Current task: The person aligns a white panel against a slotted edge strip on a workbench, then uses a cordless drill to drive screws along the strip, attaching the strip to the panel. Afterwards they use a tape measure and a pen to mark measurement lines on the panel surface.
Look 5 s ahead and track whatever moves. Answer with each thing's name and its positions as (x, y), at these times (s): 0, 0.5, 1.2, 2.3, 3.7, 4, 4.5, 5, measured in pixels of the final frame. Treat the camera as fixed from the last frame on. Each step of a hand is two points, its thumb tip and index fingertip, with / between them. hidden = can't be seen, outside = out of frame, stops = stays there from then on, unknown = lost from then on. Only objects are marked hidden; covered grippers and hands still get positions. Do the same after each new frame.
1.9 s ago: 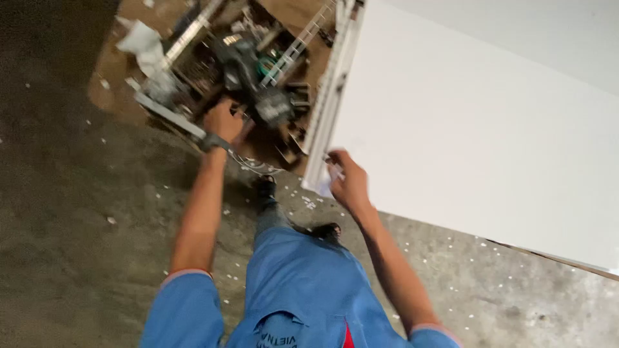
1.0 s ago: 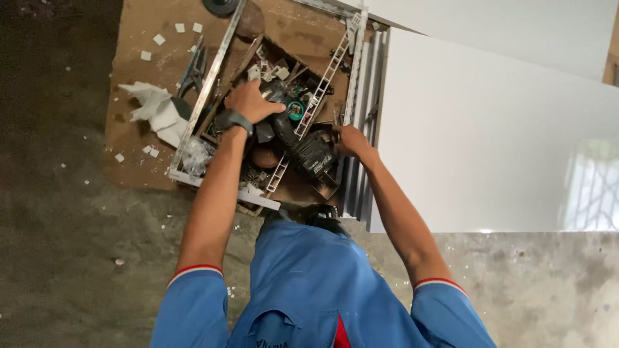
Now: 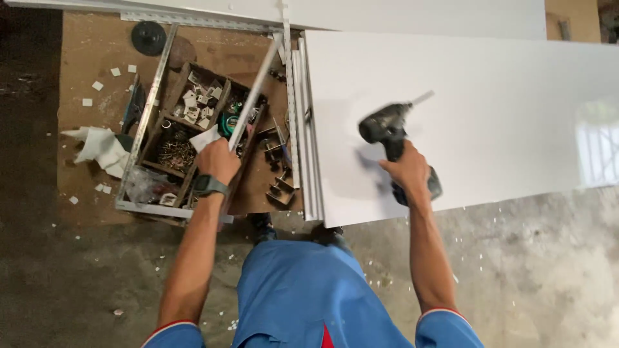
black cordless drill: (395, 150) (419, 165) (413, 168) stops
white slotted edge strip: (251, 104) (291, 120) (302, 140) (300, 149) (275, 112) (271, 117) (270, 112) (282, 134)
small white plastic fitting: hidden hidden hidden hidden hidden hidden (167, 92) (278, 196)
left hand: (233, 150)/(227, 149) (281, 150)/(275, 158) (294, 208)/(283, 199) (295, 217)/(297, 209) (208, 158)/(209, 144) (156, 85)/(157, 75) (169, 90)/(173, 89) (284, 193)/(278, 189)
right hand: (379, 162)/(399, 143) (403, 176)/(421, 158) (284, 155)/(284, 122) (283, 148)/(283, 120) (287, 148)/(285, 122) (287, 157)/(286, 132) (288, 147)/(283, 127) (278, 141)/(275, 120)

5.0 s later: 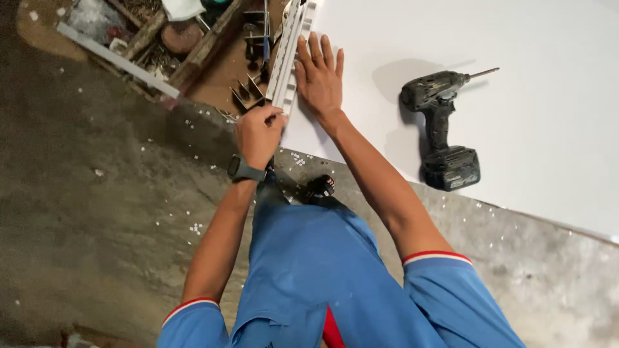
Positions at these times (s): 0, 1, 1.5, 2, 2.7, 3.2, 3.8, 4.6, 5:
white slotted edge strip: (301, 43) (293, 52) (296, 38) (288, 48) (293, 65) (291, 63) (292, 59) (299, 67) (310, 67)
small white plastic fitting: (278, 118) (278, 131) (265, 133) stops
left hand: (284, 116)/(280, 111) (290, 136)/(275, 129) outside outside outside outside outside (330, 8)/outside (339, 6)/outside
right hand: (298, 64)/(301, 38) (292, 76)/(296, 48) (286, 86)/(290, 60) (279, 95)/(281, 71) (282, 101)/(285, 76) (282, 102)/(286, 75) (284, 101)/(287, 74) (290, 104)/(293, 77) (300, 103)/(302, 79)

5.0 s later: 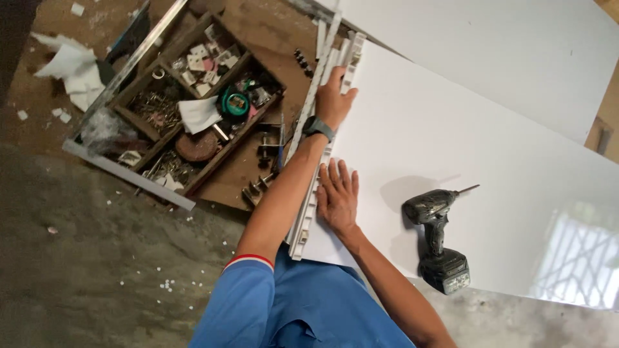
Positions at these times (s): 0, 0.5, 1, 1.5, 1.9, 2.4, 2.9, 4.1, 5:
black cordless drill: (434, 238) (434, 238) (434, 238) (434, 238) (434, 238) (434, 238) (434, 238) (445, 204) (465, 258)
white slotted edge strip: (328, 150) (326, 149) (323, 152) (323, 151) (315, 151) (317, 147) (317, 147) (314, 157) (314, 157)
left hand: (356, 88)/(346, 67) (361, 100)/(345, 70) (351, 106)/(339, 72) (349, 103)/(338, 73) (311, 88)/(298, 66) (143, 104)/(153, 91) (155, 107)/(157, 105) (166, 104)/(151, 98) (246, 212)/(249, 216)
right hand: (321, 187)/(324, 165) (322, 186)/(324, 164) (321, 185)/(322, 163) (320, 183)/(322, 162) (318, 183)/(318, 163) (321, 181)/(323, 160) (324, 181)/(328, 158) (432, 198)/(471, 184) (448, 270)/(485, 235)

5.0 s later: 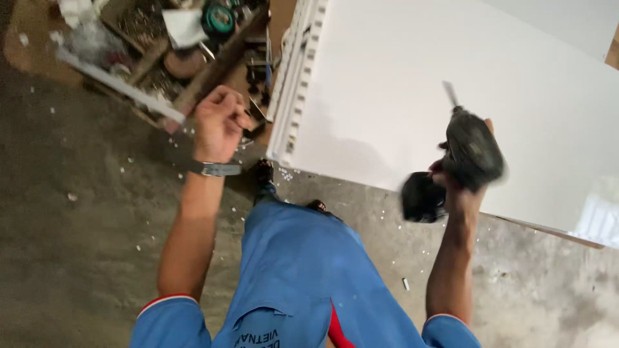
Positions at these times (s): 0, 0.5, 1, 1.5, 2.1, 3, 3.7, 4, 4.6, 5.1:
black cordless drill: (455, 172) (397, 244) (395, 237) (375, 219) (369, 219) (310, 217) (310, 205) (290, 179) (295, 163) (291, 162)
white slotted edge strip: (308, 63) (308, 63) (308, 63) (308, 63) (268, 71) (270, 82) (273, 79) stops
small metal screw: (235, 108) (314, 174) (325, 179) (308, 168) (309, 149) (260, 156) (259, 149) (243, 139) (251, 134) (249, 135)
left hand: (229, 96)/(231, 99) (288, 163)/(300, 165) (317, 175)/(322, 177) (302, 167)/(309, 168) (279, 138)/(243, 123) (289, 144)/(260, 117) (280, 129)/(269, 126) (279, 132)/(269, 128) stops
right hand: (436, 178)/(469, 135) (383, 251)/(394, 199) (387, 240)/(392, 190) (382, 219)/(375, 168) (375, 222)/(371, 185) (314, 215)/(322, 165) (314, 204)/(318, 161) (292, 167)/(289, 144) (288, 155)/(289, 144) (283, 154)/(287, 140)

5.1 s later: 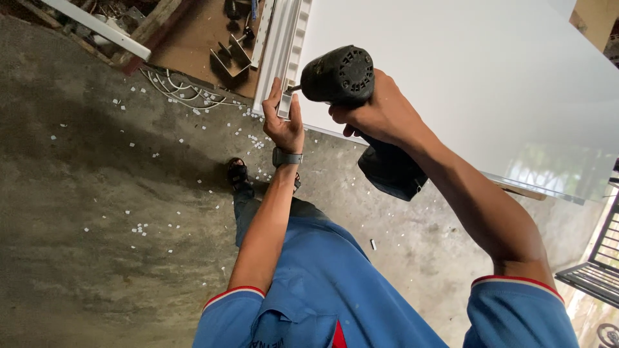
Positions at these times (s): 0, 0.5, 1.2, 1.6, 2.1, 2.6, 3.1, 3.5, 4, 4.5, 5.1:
black cordless drill: (366, 116) (367, 115) (371, 108) (371, 105) (371, 107) (376, 106) (376, 104) stops
white slotted edge strip: (303, 19) (304, 24) (302, 14) (306, 28) (308, 36) (305, 66) (302, 96) (300, 100) stops
left hand: (294, 96)/(283, 93) (296, 97)/(285, 94) (299, 95)/(282, 91) (298, 97)/(286, 90) (298, 98)/(287, 93) (297, 123)/(275, 92) (291, 122)/(294, 74) (286, 113)/(291, 77) (281, 118)/(283, 75) (285, 122)/(294, 57) (280, 114)/(281, 67)
right hand: (335, 112)/(335, 96) (337, 111)/(337, 103) (343, 110)/(339, 91) (343, 107)/(344, 95) (346, 109)/(345, 96) (351, 108)/(348, 85) (352, 105)/(350, 90) (349, 103)/(347, 91) stops

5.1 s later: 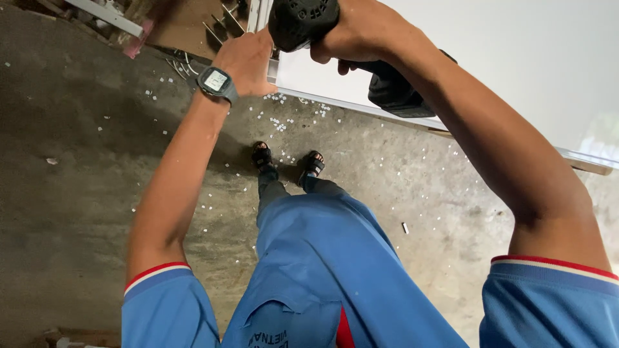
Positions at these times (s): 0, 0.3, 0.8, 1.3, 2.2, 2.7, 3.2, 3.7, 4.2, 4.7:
left hand: (269, 86)/(265, 34) (269, 89)/(267, 22) (276, 89)/(269, 44) (281, 51)/(263, 43) (275, 51)/(266, 52) stops
right hand: (321, 58)/(319, 45) (323, 60)/(320, 45) (323, 59)/(320, 41) (317, 58)/(314, 40) (311, 58)/(300, 19) (312, 58)/(310, 39) (314, 63)/(304, 34) stops

